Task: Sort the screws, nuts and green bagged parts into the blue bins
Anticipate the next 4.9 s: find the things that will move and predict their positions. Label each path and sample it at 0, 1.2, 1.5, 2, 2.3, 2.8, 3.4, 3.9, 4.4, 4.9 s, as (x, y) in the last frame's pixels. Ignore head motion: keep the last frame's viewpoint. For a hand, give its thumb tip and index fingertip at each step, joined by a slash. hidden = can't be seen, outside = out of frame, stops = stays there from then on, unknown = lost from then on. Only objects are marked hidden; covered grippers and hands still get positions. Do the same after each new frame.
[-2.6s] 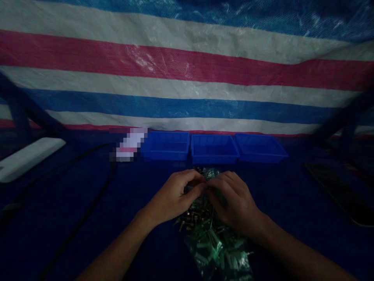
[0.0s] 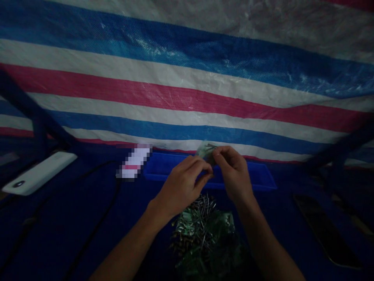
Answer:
small bag of green parts: (206, 152) (160, 167) (160, 167) (160, 167) (160, 167) (160, 167) (160, 167) (160, 167) (160, 167) hidden
small bag of green parts: (222, 224) (222, 224) (228, 223) (206, 187) (195, 175) (202, 172) (192, 157) (196, 157) (158, 156) (160, 170)
small bag of green parts: (186, 222) (186, 222) (186, 222) (186, 222) (186, 222) (186, 222) (186, 222) (186, 222) (186, 222) (191, 199)
left hand: (212, 173)/(212, 171) (197, 214)/(196, 200) (231, 244)/(229, 214) (213, 191)/(213, 189) (196, 163)/(193, 166) (195, 162)/(199, 163) (182, 158)/(185, 158) (187, 166)/(190, 148) (161, 167)/(162, 154) (167, 177)/(169, 161)
right hand: (216, 151)/(216, 150) (225, 167)/(216, 155) (220, 173)/(212, 161) (207, 173)/(200, 163) (204, 172)/(201, 167) (215, 168)/(207, 167) (202, 158)/(202, 146) (203, 162)/(203, 162) (196, 194)/(193, 178) (186, 220)/(174, 212)

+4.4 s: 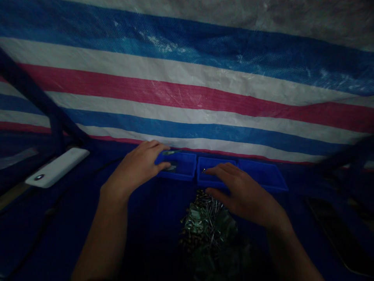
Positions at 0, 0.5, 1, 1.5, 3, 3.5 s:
small bag of green parts: (168, 153) (170, 167) hidden hidden hidden hidden
small bag of green parts: (197, 220) (203, 198) (212, 164) (222, 152) (176, 167) (176, 167)
small bag of green parts: (226, 226) (226, 226) (226, 226) (226, 226) (230, 227) (220, 171)
left hand: (171, 164)/(171, 151) (177, 175)/(179, 158) (197, 161)/(205, 172) (211, 171)/(222, 162) (228, 228)/(231, 211) (215, 175)/(219, 174)
right hand: (207, 192)/(203, 176) (195, 217)/(184, 209) (223, 180)/(219, 180) (229, 158)/(219, 158) (223, 167)/(224, 141) (223, 161)/(218, 157)

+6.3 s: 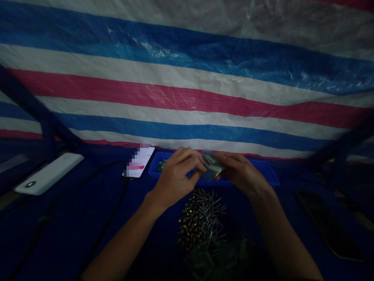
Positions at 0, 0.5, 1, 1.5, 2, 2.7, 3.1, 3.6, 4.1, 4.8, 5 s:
small bag of green parts: (212, 165) (202, 150) (217, 149) (173, 165) hidden hidden hidden hidden hidden hidden hidden
small bag of green parts: (233, 253) (233, 253) (233, 253) (233, 253) (244, 248) (207, 215) (217, 205) (201, 210) (134, 158) (176, 168) (176, 168)
left hand: (200, 168)/(205, 173) (196, 150)/(206, 153) (202, 168)/(211, 156) (165, 147)/(172, 138) (198, 181)/(202, 175) (201, 222)/(204, 221) (204, 222)/(214, 220) (196, 212)/(198, 208) (132, 173)/(122, 153) (200, 265)/(203, 239) (194, 255)/(197, 236)
right hand: (217, 157)/(210, 162) (209, 167)/(200, 162) (222, 154)/(213, 150) (198, 172)/(196, 152) (246, 246)/(239, 219) (211, 241)/(199, 244) (220, 222)/(213, 204) (206, 227)/(196, 222) (221, 246)/(212, 236) (225, 248)/(218, 237) (225, 248)/(217, 237)

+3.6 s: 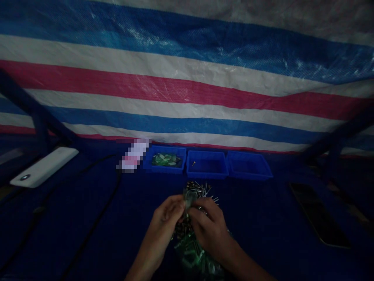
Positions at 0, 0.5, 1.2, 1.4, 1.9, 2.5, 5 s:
small bag of green parts: (190, 201) (119, 149) (167, 161) (167, 161) (167, 161) hidden hidden
small bag of green parts: (190, 251) (190, 251) (191, 246) (185, 240) (202, 189) (188, 129) (165, 159)
left hand: (185, 202)/(188, 199) (117, 164)/(106, 144) (189, 252)/(193, 229) (183, 243)/(187, 225) (193, 208)/(205, 205) (190, 131)/(193, 129) (176, 203)/(183, 190)
right hand: (195, 217)/(185, 212) (208, 234)/(199, 225) (214, 237)/(207, 226) (214, 236)/(206, 226) (208, 197)/(201, 200) (204, 146)/(190, 132) (166, 243)/(149, 233)

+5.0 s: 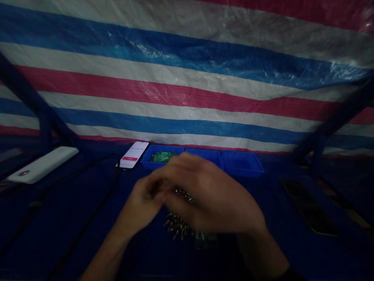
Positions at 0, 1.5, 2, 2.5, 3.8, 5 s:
small brass screw: hidden hidden hidden (177, 188) (193, 163) (193, 163)

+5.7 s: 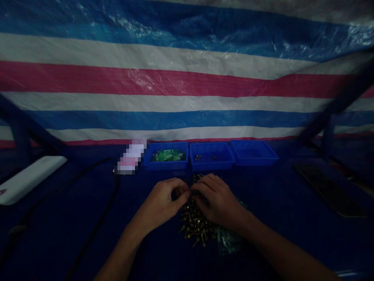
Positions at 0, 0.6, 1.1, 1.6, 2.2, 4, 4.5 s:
small brass screw: (191, 192) (241, 166) hidden hidden hidden hidden hidden
left hand: (187, 193)/(189, 195) (179, 191)/(179, 185) (191, 187)/(192, 189) (196, 186)/(196, 195) (189, 189)/(190, 190) (186, 186)/(187, 186) (190, 183)/(190, 183)
right hand: (196, 195)/(192, 190) (245, 169)/(238, 170) (205, 183)/(204, 170) (202, 188)/(201, 189) (207, 171)/(207, 165) unknown

